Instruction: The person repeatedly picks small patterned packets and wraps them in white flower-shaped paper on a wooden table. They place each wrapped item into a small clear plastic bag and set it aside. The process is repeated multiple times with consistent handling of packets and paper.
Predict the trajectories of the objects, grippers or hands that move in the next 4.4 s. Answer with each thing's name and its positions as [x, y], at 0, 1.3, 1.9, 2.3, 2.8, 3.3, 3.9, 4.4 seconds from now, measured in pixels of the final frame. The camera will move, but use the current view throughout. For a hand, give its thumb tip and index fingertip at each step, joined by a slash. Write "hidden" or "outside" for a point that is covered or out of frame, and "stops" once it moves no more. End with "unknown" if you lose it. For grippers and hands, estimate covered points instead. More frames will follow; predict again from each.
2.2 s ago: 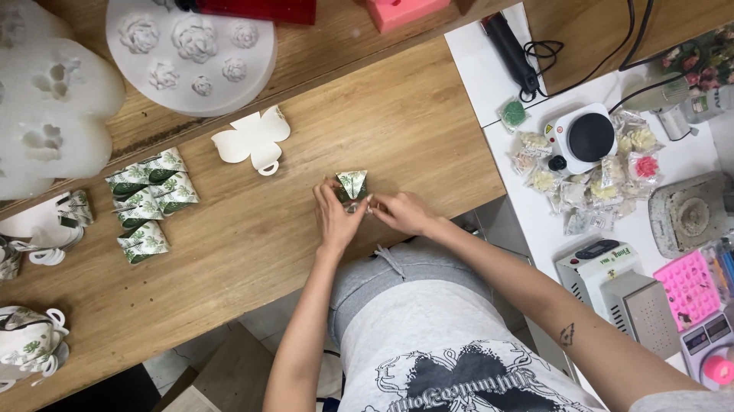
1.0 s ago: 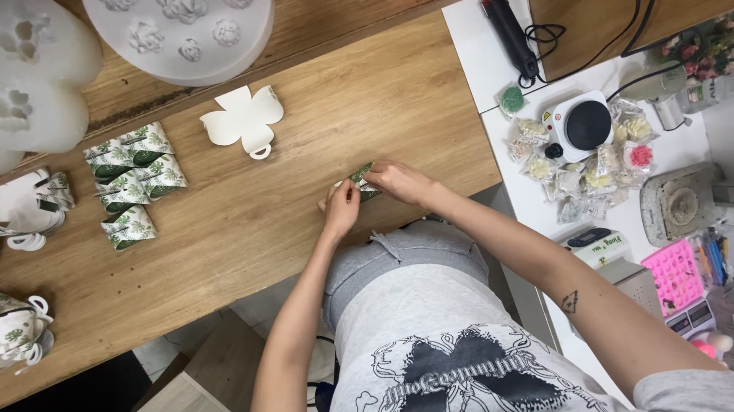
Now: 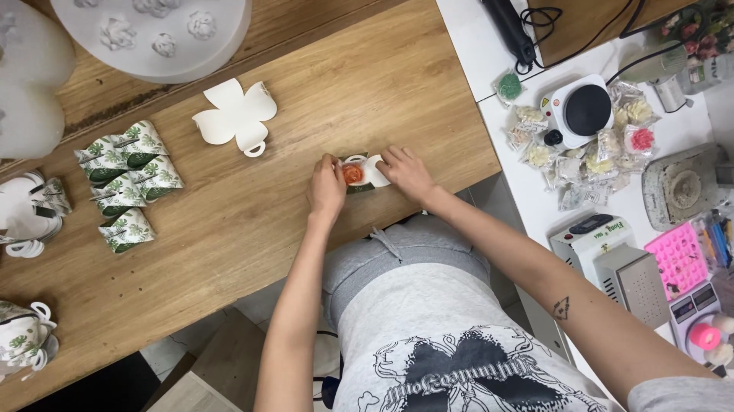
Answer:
leaf-patterned folding paper box: [362, 174] [363, 184] [355, 184] [356, 183] [359, 166] [227, 117] [236, 124] [228, 113]
leaf-patterned folding paper box: [157, 177] [157, 177] [157, 177] [157, 177] [157, 177] [157, 177] [157, 177] [148, 157]
orange flower in clear bag: [352, 174] [460, 159] [630, 185] [627, 195] [614, 188] stops
left hand: [332, 163]/[329, 157] [366, 215]/[352, 144] [359, 207]/[349, 156] [361, 182]/[351, 162] [346, 147]/[343, 136] [236, 113]/[199, 114] [248, 101]/[216, 103] [165, 150]/[115, 168]
right hand: [389, 171]/[382, 164] [456, 177]/[479, 154] [616, 194]/[653, 193] [605, 200]/[663, 197] [488, 159]/[499, 139] [445, 166]/[452, 143] [433, 181]/[438, 158] [415, 166]/[418, 149]

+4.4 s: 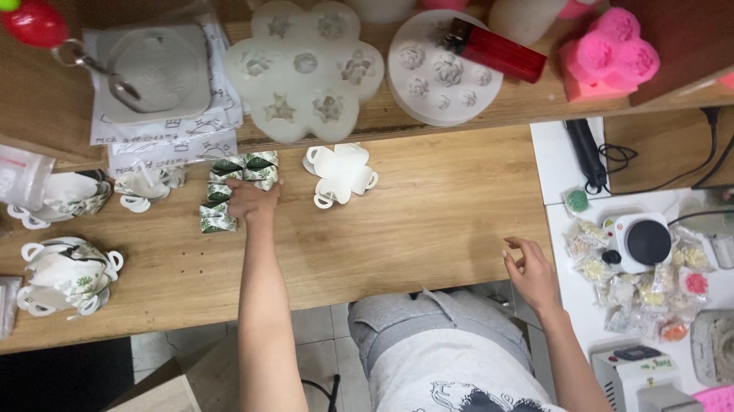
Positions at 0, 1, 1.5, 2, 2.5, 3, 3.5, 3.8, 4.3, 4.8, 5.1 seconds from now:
leaf-patterned folding paper box: [260, 183] [275, 205] [363, 221] [457, 239] [466, 236] [466, 237] [469, 236] [472, 231] [464, 229] stops
left hand: [279, 182]/[233, 187] [278, 196]/[255, 229] unknown
right hand: [507, 254]/[511, 238] [505, 270]/[502, 263] [512, 282]/[510, 274] [476, 268]/[480, 245] [483, 248]/[491, 237] [484, 247]/[483, 236] [482, 249]/[478, 235] [484, 252]/[492, 232] [475, 273]/[473, 258] [480, 234]/[476, 223] [482, 237]/[484, 231]

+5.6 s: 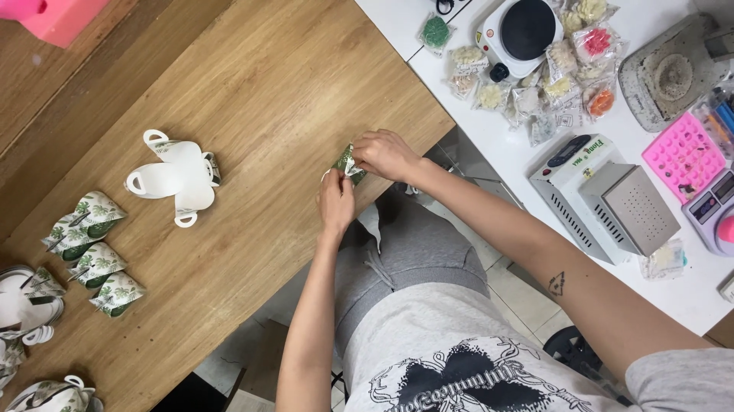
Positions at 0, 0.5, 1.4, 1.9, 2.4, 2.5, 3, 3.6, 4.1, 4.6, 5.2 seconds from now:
leaf-patterned folding paper box: [349, 166] [349, 167] [358, 174] [360, 179] [379, 184] [378, 185] [377, 170] [204, 200] [156, 203] [179, 200] [178, 212]
pink and green flower in clear bag: hidden hidden [361, 179] [365, 184] [610, 71] [613, 54] [596, 41] [573, 23] stops
left hand: [348, 177]/[344, 178] [343, 173]/[342, 173] [375, 202]/[330, 149] [378, 207]/[333, 154] [377, 212]/[344, 164] [374, 211]/[341, 169] [359, 204]/[344, 174] [239, 229]/[214, 204] [200, 213]/[177, 184] [212, 209]/[187, 160] [138, 217]/[132, 212]
right hand: [358, 168]/[360, 161] [364, 179]/[348, 152] [380, 165]/[380, 149] [370, 189]/[374, 167] [611, 89]/[622, 80] [627, 64]/[636, 59] [594, 27]/[605, 10] [393, 153]/[388, 145] [374, 171]/[371, 162] [374, 180]/[370, 166] [385, 186]/[380, 174]

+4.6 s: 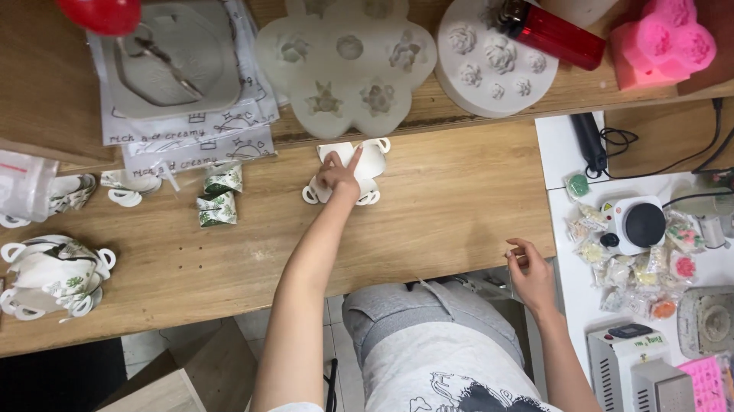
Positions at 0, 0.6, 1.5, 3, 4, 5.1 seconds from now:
leaf-patterned folding paper box: hidden hidden [429, 213] [457, 244] [449, 215] [458, 228]
left hand: [340, 189]/[355, 144] [278, 155]/[271, 147] [437, 213]/[409, 212] [459, 243]/[455, 243] [446, 230]/[442, 228] [452, 229]/[445, 231]
right hand: [509, 254]/[511, 242] [511, 263]/[510, 253] [485, 260]/[492, 241] [462, 259]/[468, 238] [477, 222]/[469, 210] [477, 237]/[483, 233]

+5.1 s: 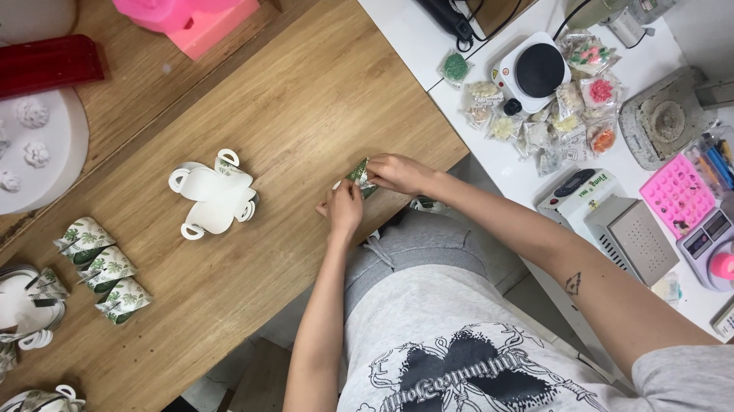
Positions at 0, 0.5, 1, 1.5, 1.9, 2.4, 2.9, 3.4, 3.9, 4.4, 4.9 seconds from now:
leaf-patterned folding paper box: [359, 181] [360, 178] [353, 175] [354, 175] [348, 180] [351, 187] [347, 191] [349, 172] [320, 184] [204, 200] [236, 198]
white flower in clear bag: hidden hidden hidden [349, 175] [349, 175] [361, 190] [608, 98] hidden hidden hidden hidden
left hand: [356, 184]/[355, 188] [353, 181]/[352, 183] [354, 177]/[352, 174] [344, 192]/[331, 168] [362, 217]/[333, 159] [367, 222]/[325, 164] [359, 204]/[319, 176] [346, 183]/[332, 174] [310, 205]/[300, 185] [213, 215]/[200, 187] [231, 207]/[216, 186]
right hand: [371, 183]/[374, 177] [372, 180]/[373, 174] [370, 185]/[362, 165] [381, 172]/[380, 162] [372, 177]/[355, 150] [373, 195]/[366, 168] [583, 103]/[617, 96] [503, 113]/[517, 96] [348, 197]/[341, 174] [229, 211]/[201, 188] [247, 219]/[237, 174]

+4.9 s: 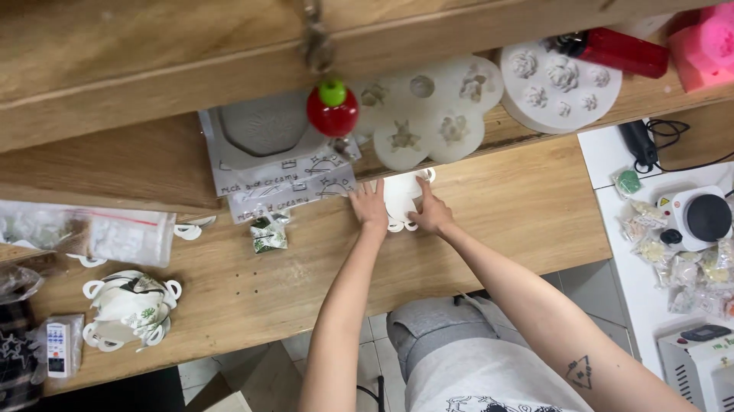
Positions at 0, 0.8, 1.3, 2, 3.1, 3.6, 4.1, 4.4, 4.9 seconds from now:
leaf-patterned folding paper box: [400, 195] [393, 169] stops
leaf-patterned folding paper box: [270, 236] [270, 232] [512, 294] [572, 227] [555, 231] [537, 220] [565, 217] [542, 220] [548, 230]
left hand: [378, 199]/[378, 176] [297, 230]/[250, 225] [517, 309]/[504, 255] [567, 220]/[556, 223] [555, 235]/[548, 232] [556, 238]/[545, 233] [569, 240]/[564, 229] [547, 236]/[533, 236] [540, 228]/[529, 230]
right hand: [407, 216]/[419, 176] [465, 241]/[457, 230] [542, 266]/[526, 253] [590, 235]/[592, 226] [580, 243]/[587, 233] [559, 244]/[565, 235] [588, 216]/[584, 201] [570, 221]/[567, 216] [573, 234]/[576, 229]

